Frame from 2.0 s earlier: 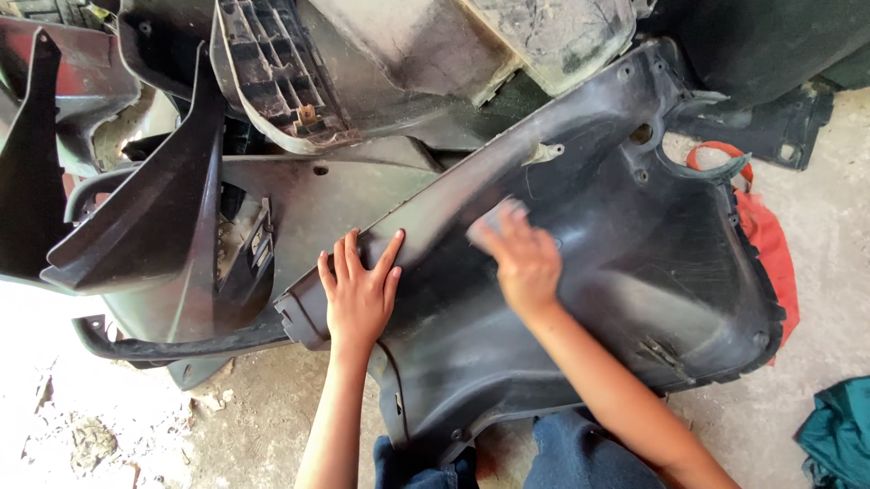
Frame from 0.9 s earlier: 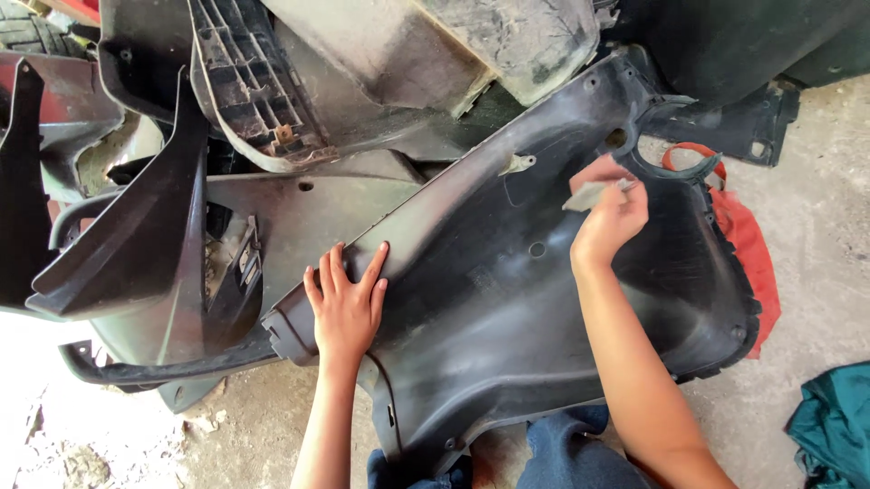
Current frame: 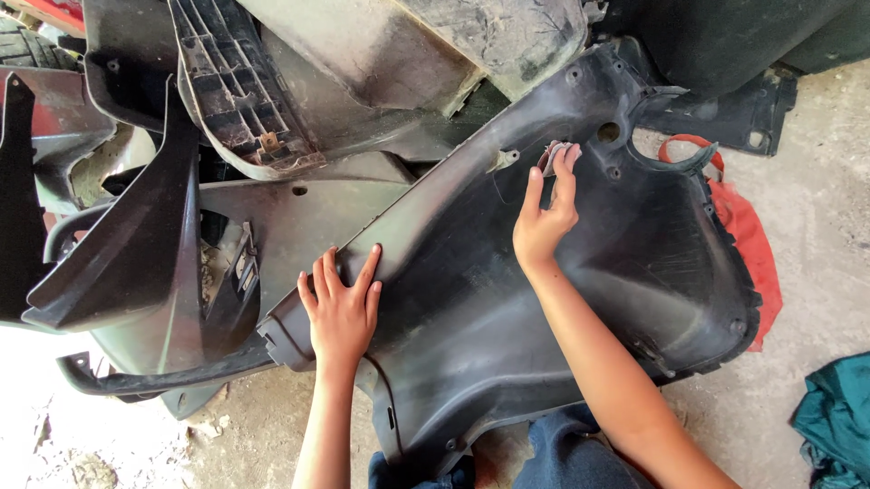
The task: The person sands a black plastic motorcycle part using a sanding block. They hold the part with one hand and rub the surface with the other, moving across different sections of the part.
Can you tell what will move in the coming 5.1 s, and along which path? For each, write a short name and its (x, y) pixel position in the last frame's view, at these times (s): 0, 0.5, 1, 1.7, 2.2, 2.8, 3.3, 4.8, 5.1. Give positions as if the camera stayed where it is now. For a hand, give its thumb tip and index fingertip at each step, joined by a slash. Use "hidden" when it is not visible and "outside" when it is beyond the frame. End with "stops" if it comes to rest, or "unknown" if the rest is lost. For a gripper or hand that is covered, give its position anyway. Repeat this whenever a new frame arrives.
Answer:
folded piece of sandpaper: (557, 156) (559, 145) (577, 147) (562, 138) (559, 141) (553, 133) (564, 125) (591, 140) (596, 147)
right hand: (538, 172)/(558, 150) (524, 163)/(547, 139) (550, 156)/(575, 131) (530, 158)/(556, 134) (511, 168)/(531, 148) (531, 158)/(547, 137) (521, 158)/(531, 136) (567, 160)/(594, 138) (563, 163)/(590, 142)

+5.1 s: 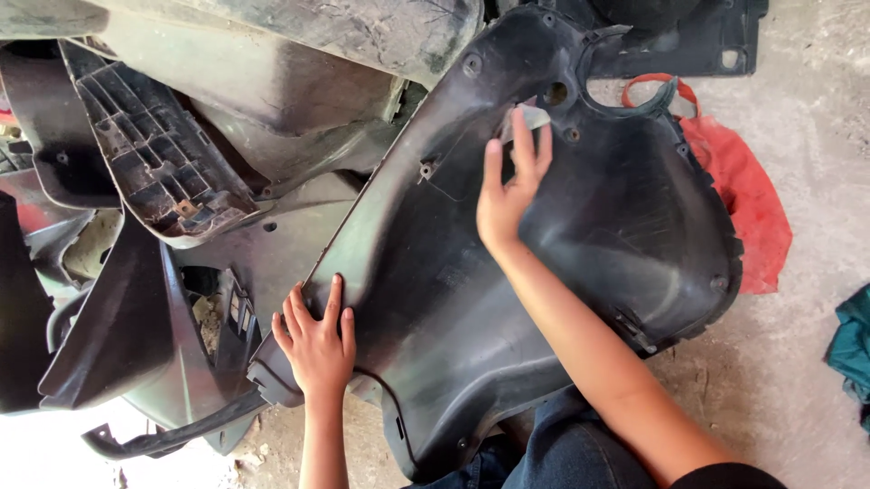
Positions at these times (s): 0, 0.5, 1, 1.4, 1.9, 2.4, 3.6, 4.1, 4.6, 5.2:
folded piece of sandpaper: (523, 121) (468, 134) (508, 122) (519, 119) (514, 120) (490, 132) (464, 176) (448, 204) (459, 204) (472, 157)
right hand: (494, 145)/(516, 117) (443, 170)/(443, 150) (487, 153)/(515, 118) (492, 148)/(543, 139) (490, 147)/(521, 113) (499, 157)/(498, 123) (478, 201)/(462, 169) (458, 232)/(438, 205) (467, 223)/(460, 194) (479, 175)/(459, 152)

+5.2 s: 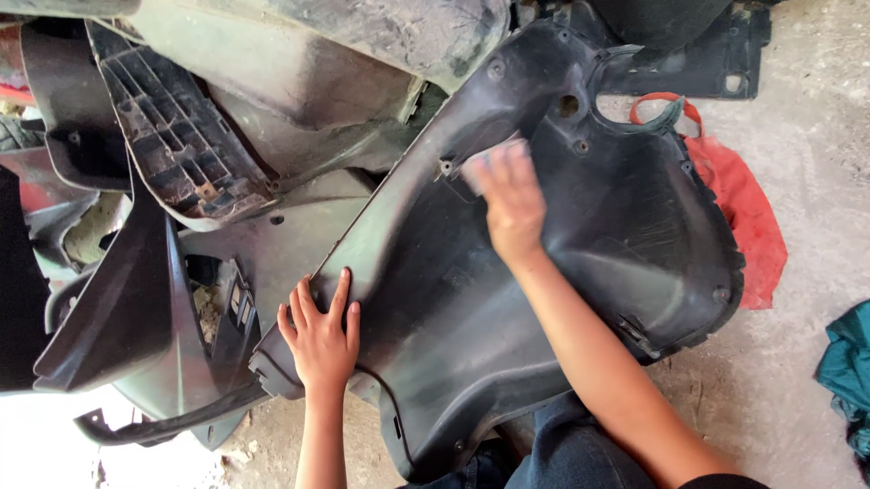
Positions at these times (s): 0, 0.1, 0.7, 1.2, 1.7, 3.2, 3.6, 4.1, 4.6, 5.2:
folded piece of sandpaper: (493, 163) (501, 156) (438, 228) (429, 252) (458, 229) (419, 221) (428, 215) (426, 227) (401, 290) (567, 245)
right hand: (499, 181)/(482, 158) (500, 181)/(485, 156) (457, 243)/(432, 226) (452, 263)/(427, 247) (464, 253)/(442, 234) (429, 247)/(405, 232) (437, 239)/(413, 225) (438, 247)/(412, 232) (415, 311)/(389, 300) (586, 252)/(572, 242)

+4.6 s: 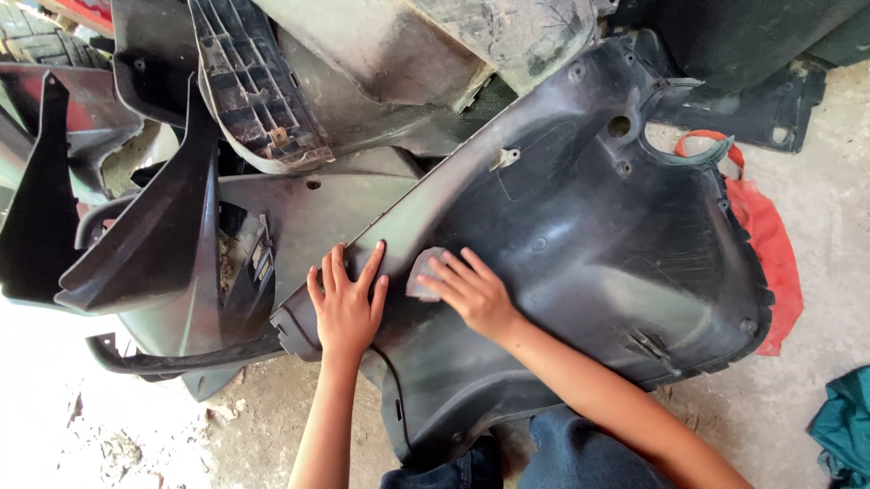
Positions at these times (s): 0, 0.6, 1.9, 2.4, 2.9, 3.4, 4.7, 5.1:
black plastic motorcycle leg shield panel: (536, 254) (539, 250) (584, 186) (592, 183) (601, 248) (552, 312) (355, 434) (328, 405)
folded piece of sandpaper: (430, 273) (611, 257) outside outside outside outside outside outside
left hand: (383, 276)/(378, 241) (382, 275)/(365, 237) (104, 260)/(99, 254) (193, 475)/(155, 419) outside/(412, 452) (115, 428)/(95, 347) unknown
right hand: (440, 297)/(417, 281) (629, 267)/(615, 255) outside unknown

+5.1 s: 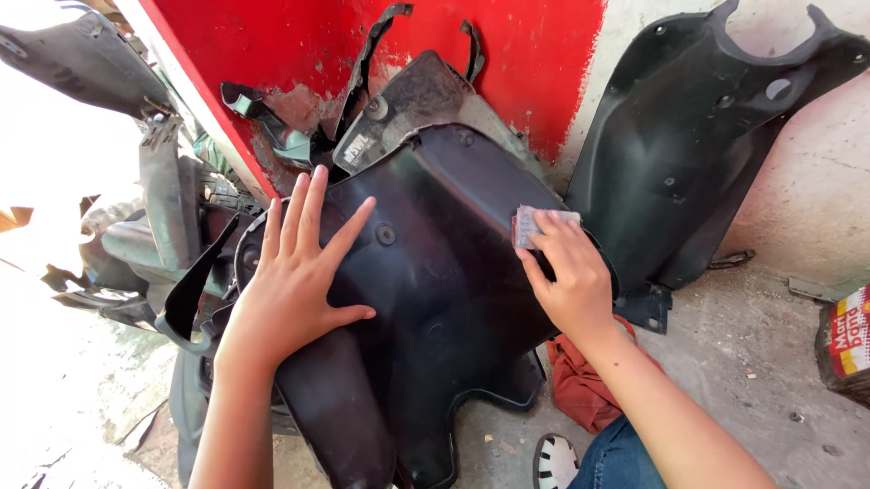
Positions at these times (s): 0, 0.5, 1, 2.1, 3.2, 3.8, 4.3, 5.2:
folded piece of sandpaper: (544, 228) (504, 232) (463, 253) (459, 236) (437, 194) (421, 214) (438, 231) (457, 222)
left hand: (374, 314)/(365, 196) (375, 314)/(380, 208) (374, 312)/(379, 206) (380, 323)/(399, 227) (389, 344)/(405, 253) (387, 341)/(405, 253) (384, 340)/(400, 249) (380, 332)/(395, 244)
right hand: (520, 251)/(535, 238) (494, 258)/(484, 233) (464, 275)/(456, 244) (469, 257)/(449, 229) (439, 233)/(420, 196) (421, 247)/(405, 214) (436, 259)/(422, 230) (446, 253)/(439, 226)

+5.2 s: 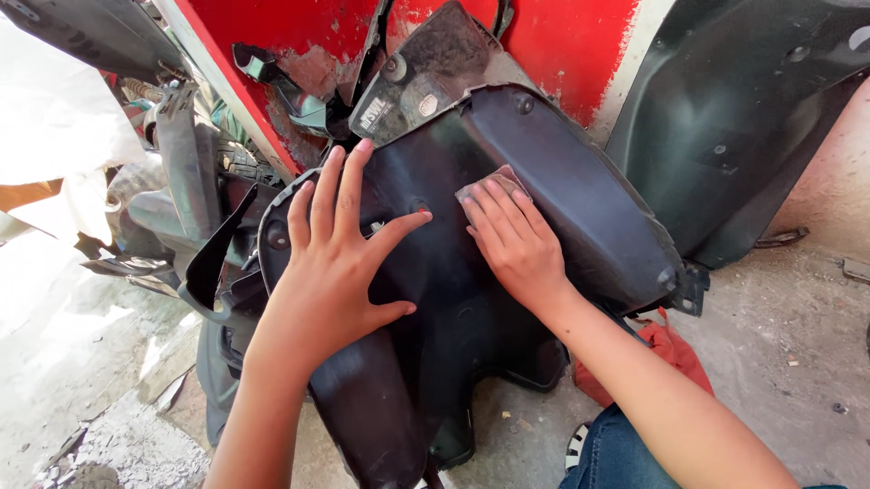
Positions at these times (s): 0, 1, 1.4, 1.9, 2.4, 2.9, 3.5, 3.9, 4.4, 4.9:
black plastic motorcycle leg shield panel: (454, 276) (455, 287) (453, 291) (453, 292) (455, 293) (458, 289) stops
folded piece of sandpaper: (489, 192) (512, 186) (522, 200) (497, 237) (531, 213) (513, 249) (543, 224) (535, 238) (540, 248) (570, 235)
left hand: (407, 310)/(424, 216) (405, 313)/(420, 215) (403, 310)/(414, 215) (401, 310)/(412, 215) (400, 309)/(409, 215) (399, 304)/(407, 215) (400, 297)/(405, 211) (400, 297)/(403, 213) (398, 295)/(397, 211) (396, 296)/(397, 207)
right hand: (476, 226)/(470, 196) (492, 229)/(490, 202) (507, 240)/(501, 213) (509, 265)/(495, 239) (522, 255)/(509, 228) (521, 271)/(510, 247) (541, 264)/(527, 235) (541, 267)/(527, 241) (548, 281)/(532, 257) (568, 265)/(552, 246)

